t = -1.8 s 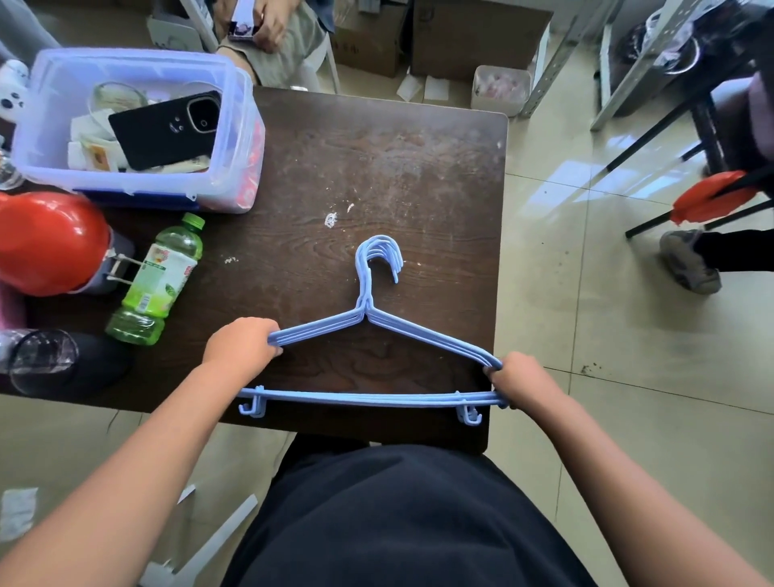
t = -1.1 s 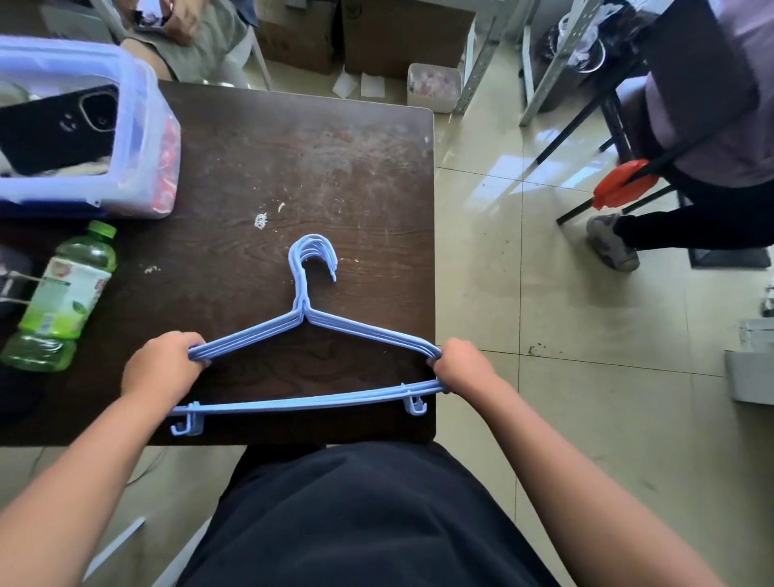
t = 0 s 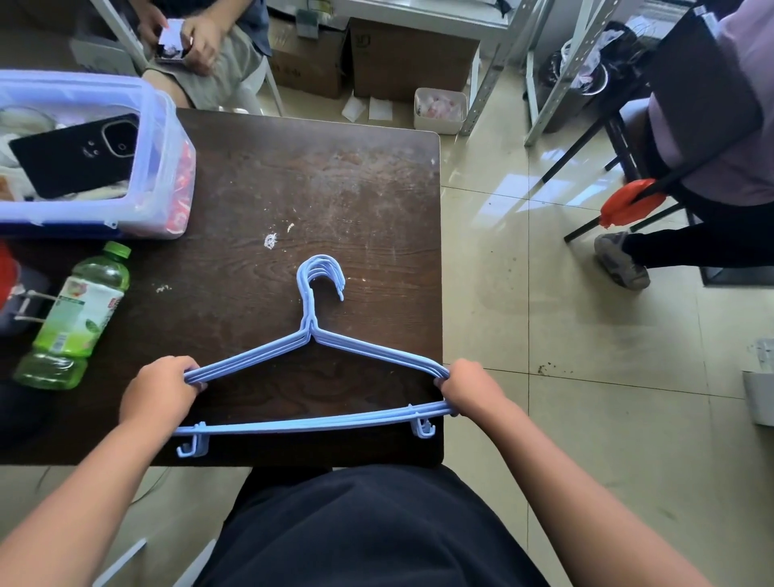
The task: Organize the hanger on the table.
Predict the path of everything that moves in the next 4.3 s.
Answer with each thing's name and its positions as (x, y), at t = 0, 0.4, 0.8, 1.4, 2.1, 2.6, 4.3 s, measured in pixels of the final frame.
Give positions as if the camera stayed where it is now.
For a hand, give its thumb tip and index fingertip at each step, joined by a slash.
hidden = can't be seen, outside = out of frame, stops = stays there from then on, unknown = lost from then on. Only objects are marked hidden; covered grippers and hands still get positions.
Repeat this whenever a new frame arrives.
left hand: (200, 383)/(199, 386) (203, 384)/(202, 385) (201, 384)/(202, 384) (200, 383)/(199, 384) (203, 384)/(200, 386) (196, 389)/(192, 391) (157, 416)/(157, 428)
right hand: (441, 381)/(447, 391) (441, 381)/(446, 391) (440, 381)/(447, 391) (440, 381)/(447, 391) (446, 381)/(450, 396) (445, 382)/(446, 391) (453, 395)/(450, 408)

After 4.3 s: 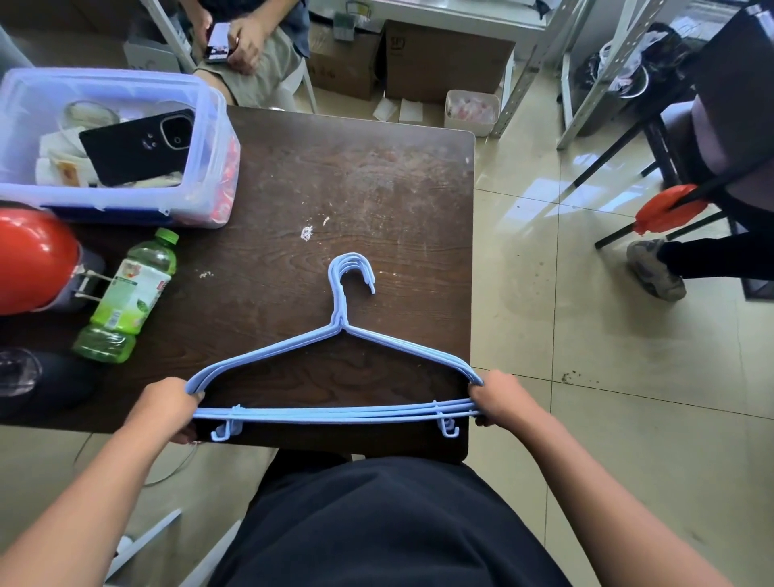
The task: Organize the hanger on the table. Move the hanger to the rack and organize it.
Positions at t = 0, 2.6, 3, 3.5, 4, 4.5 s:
stack of blue plastic hangers: (340, 327) hidden hidden outside outside outside

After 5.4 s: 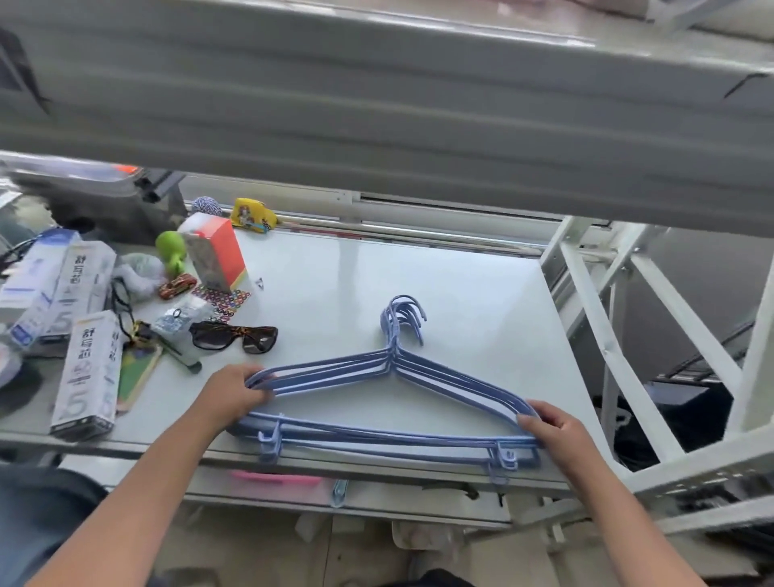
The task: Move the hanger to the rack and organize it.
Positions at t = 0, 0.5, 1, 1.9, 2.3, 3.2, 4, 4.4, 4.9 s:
stack of blue plastic hangers: (393, 362) (395, 363) (394, 366) (401, 368) (402, 368) (406, 370) (407, 370) (401, 368) (396, 362)
left hand: (273, 396)/(275, 389) (268, 397)/(267, 390) (323, 383)/(315, 373) (386, 345)/(382, 335) (390, 346)/(386, 336) (395, 343)/(391, 336) (394, 344)/(391, 337) (403, 327)/(387, 340) (260, 371)/(235, 369)
right hand: (516, 421)/(512, 409) (495, 414)/(501, 411) (456, 398)/(455, 397) (431, 377)/(436, 384) (431, 379)/(440, 386) (427, 344)/(442, 339) (416, 332)/(421, 335) (431, 343)/(441, 328) (520, 411)/(524, 398)

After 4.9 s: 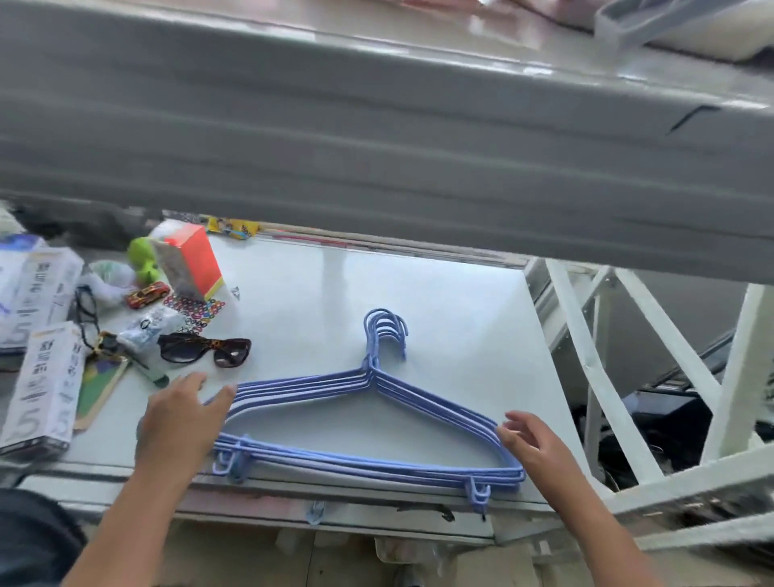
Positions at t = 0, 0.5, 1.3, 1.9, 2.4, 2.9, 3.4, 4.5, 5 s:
left hand: (228, 387)/(202, 385) (220, 395)/(231, 385) (217, 427)/(199, 437) (212, 432)/(205, 432) (206, 429)/(203, 428) (231, 412)/(207, 423) (216, 424)/(230, 401) (206, 406)/(230, 395) (224, 485)/(236, 390)
right hand: (497, 430)/(502, 415) (503, 444)/(497, 434) (505, 455)/(522, 469) (524, 462)/(520, 480) (519, 462)/(513, 468) (501, 434)/(514, 455) (510, 455)/(506, 432) (502, 490)/(504, 444) (497, 490)/(502, 435)

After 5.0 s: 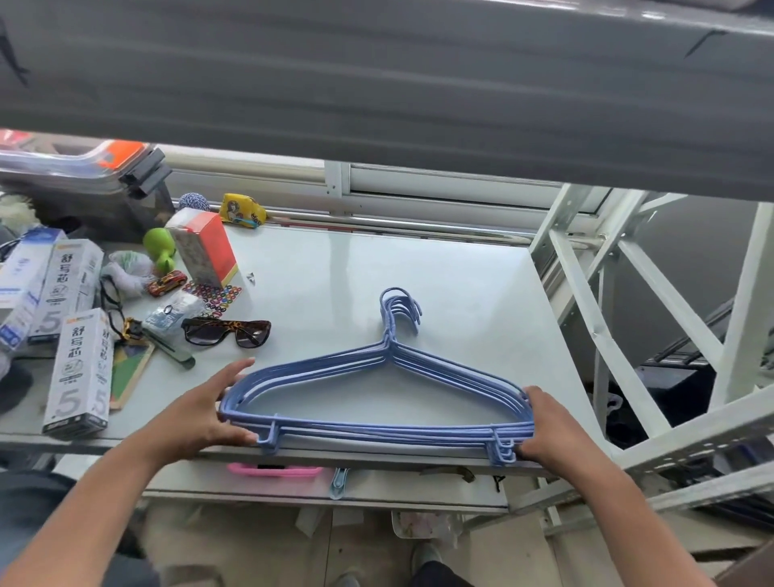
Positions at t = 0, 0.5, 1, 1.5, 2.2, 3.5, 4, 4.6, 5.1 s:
left hand: (259, 451)/(264, 365) (243, 425)/(267, 362) (259, 397)/(254, 351) (392, 337)/(383, 334) (390, 331)/(386, 332) (402, 308)/(379, 329) (221, 377)/(241, 370) (244, 403)/(256, 379) (229, 425)/(232, 430)
right hand: (515, 451)/(517, 401) (511, 449)/(516, 392) (519, 454)/(526, 390) (522, 454)/(524, 398) (512, 440)/(514, 397) (519, 435)/(528, 390) (519, 452)/(528, 400) (526, 430)/(517, 393) (539, 429)/(538, 447)

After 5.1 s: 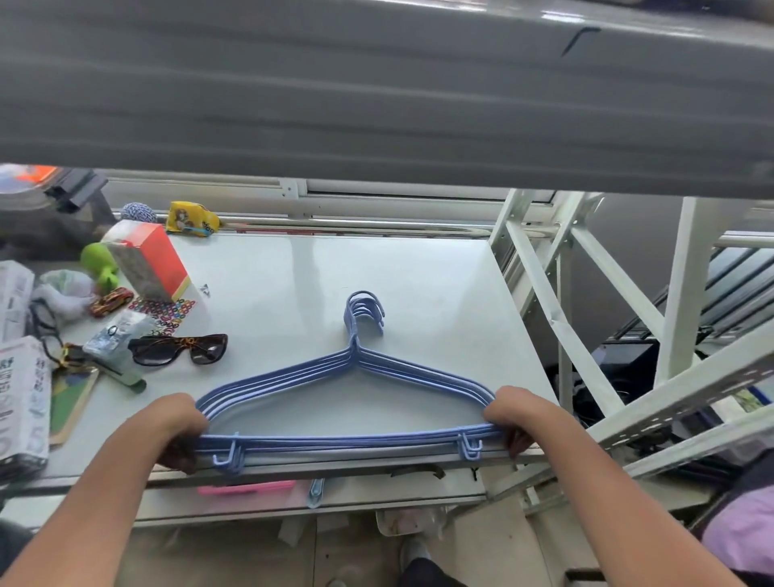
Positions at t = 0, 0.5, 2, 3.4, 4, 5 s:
left hand: (187, 448)/(191, 453) (194, 420)/(200, 426) (370, 341)/(356, 342) (351, 328)/(350, 328) (366, 323)/(355, 331) (201, 418)/(192, 422)
right hand: (504, 419)/(504, 437) (504, 416)/(495, 421) (519, 391)/(507, 411) (517, 393)/(509, 414) (515, 392)/(509, 413) (508, 408)/(500, 414)

